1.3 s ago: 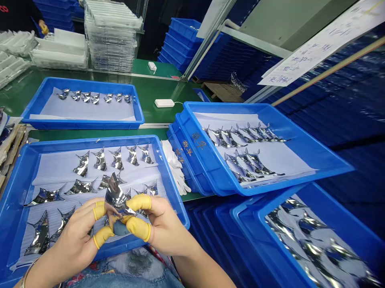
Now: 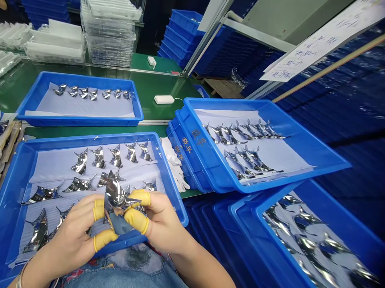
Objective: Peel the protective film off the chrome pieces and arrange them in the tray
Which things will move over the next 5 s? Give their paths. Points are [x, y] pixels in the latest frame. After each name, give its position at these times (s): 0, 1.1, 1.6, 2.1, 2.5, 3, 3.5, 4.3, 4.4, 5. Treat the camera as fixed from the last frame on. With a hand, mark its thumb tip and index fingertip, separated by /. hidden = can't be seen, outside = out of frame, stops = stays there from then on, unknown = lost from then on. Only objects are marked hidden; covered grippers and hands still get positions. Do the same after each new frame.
curved chrome piece: [118, 202] [127, 201] [125, 201] [122, 206] [113, 212] [114, 216] [116, 214] [112, 208] [110, 209] [82, 188]
left hand: [115, 229]/[119, 216] [113, 231]/[116, 230] [111, 236]/[114, 235] [116, 248]/[124, 230] [102, 209]/[105, 215] [104, 214]/[111, 220] [105, 214]/[114, 208] [100, 235]/[110, 233] [98, 237]/[105, 233] [78, 190]/[76, 192]
right hand: [123, 213]/[119, 218] [138, 193]/[134, 197] [133, 189]/[132, 193] [115, 193]/[117, 201] [123, 195]/[122, 201] [122, 201]/[120, 204] [120, 210]/[116, 206] [109, 207]/[112, 207] [108, 210]/[112, 208] [108, 202]/[108, 199]

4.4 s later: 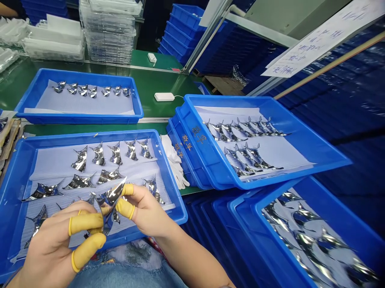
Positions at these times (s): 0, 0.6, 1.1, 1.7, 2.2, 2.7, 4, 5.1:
curved chrome piece: [109, 204] [79, 185] [61, 154] [64, 160] stops
curved chrome piece: [109, 175] [109, 175] [109, 175] [109, 175] [113, 174] [119, 184] hidden hidden
left hand: [98, 232]/[105, 228] [78, 186]/[76, 189] [70, 162]/[64, 163] [114, 185]/[111, 182] [114, 185]/[112, 181] [115, 180]/[116, 190] [115, 226]/[114, 197] [113, 219]/[116, 193]
right hand: [108, 206]/[112, 204] [108, 198]/[108, 195] [129, 183]/[126, 181] [129, 184]/[126, 180] [132, 186]/[129, 181] [127, 188]/[125, 186] [114, 218]/[118, 218] [116, 214]/[116, 220]

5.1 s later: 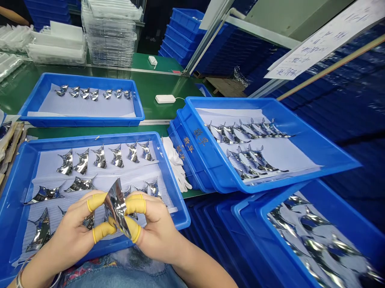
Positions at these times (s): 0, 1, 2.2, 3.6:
curved chrome piece: [117, 208] [127, 198] [122, 196] [112, 198]
left hand: [114, 224]/[117, 197] [113, 222]/[117, 223] [116, 241]/[119, 212] [105, 223]/[108, 233]
right hand: [117, 219]/[117, 225] [136, 201]/[133, 201] [118, 194]/[119, 198] [123, 190]/[122, 192]

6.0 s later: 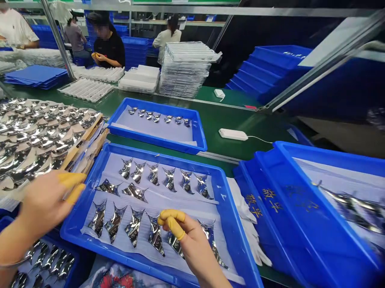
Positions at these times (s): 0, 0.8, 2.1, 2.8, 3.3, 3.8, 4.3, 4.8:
curved chrome piece: [135, 192] [141, 196] [172, 225] [193, 245] [198, 242] [199, 246] [202, 249] [210, 247]
left hand: [85, 189]/[85, 180] [147, 206]/[145, 200] [164, 195]/[160, 208] [168, 221]/[174, 215] [171, 265]/[176, 241] [175, 276]/[181, 249] [175, 261]/[182, 240] [176, 269]/[183, 258]
right hand: [166, 216]/[160, 217] [194, 227]/[184, 247] [187, 249]/[176, 236] [183, 263]/[186, 276] [194, 266]/[196, 279] [193, 261]/[198, 277] [197, 261]/[195, 266] [225, 256]/[203, 255]

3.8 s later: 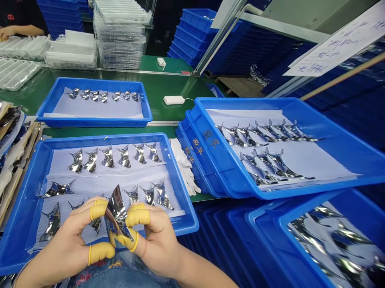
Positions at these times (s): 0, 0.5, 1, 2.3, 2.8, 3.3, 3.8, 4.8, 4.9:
curved chrome piece: [118, 214] [120, 216] [131, 209] [121, 203] [122, 206] [120, 209] [120, 208] [133, 204] [133, 205]
left hand: [114, 245]/[118, 220] [114, 232]/[117, 211] [117, 237]/[120, 226] [114, 238]/[114, 236] [114, 241]/[123, 235] [109, 210]/[117, 211] [108, 205]/[114, 208] [114, 230]/[122, 232] [113, 231]/[121, 232]
right hand: [116, 229]/[121, 240] [121, 227]/[120, 231] [139, 211]/[134, 215] [127, 196]/[125, 198] [119, 203]/[120, 201] [128, 203]/[125, 205] [128, 207]/[118, 208] [123, 206]/[118, 208] [123, 206]/[119, 208]

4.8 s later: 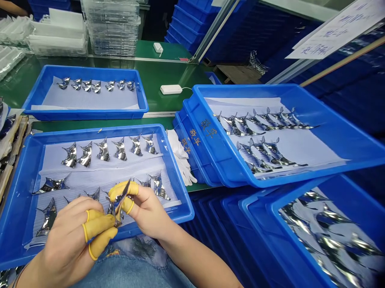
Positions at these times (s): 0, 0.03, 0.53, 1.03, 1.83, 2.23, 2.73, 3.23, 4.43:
curved chrome piece: [119, 203] [119, 204] [73, 179] [54, 154] [46, 159] stops
curved chrome piece: [51, 185] [51, 185] [51, 185] [51, 185] [52, 178] [75, 217] [73, 234] [93, 225] [97, 235]
left hand: [108, 225]/[116, 226] [107, 225]/[115, 226] [73, 178]/[73, 179] [65, 163]/[61, 159] [62, 179]/[67, 180] [73, 193]/[81, 195] [84, 197]/[91, 194] [95, 198]/[101, 189] [85, 215]/[99, 205]
right hand: [116, 201]/[113, 202] [116, 201]/[114, 202] [118, 198]/[115, 193] [120, 197]/[117, 192] [114, 200]/[111, 199] [105, 215]/[102, 202] [95, 241]/[98, 245] [102, 238]/[112, 244] [109, 242]/[113, 248]

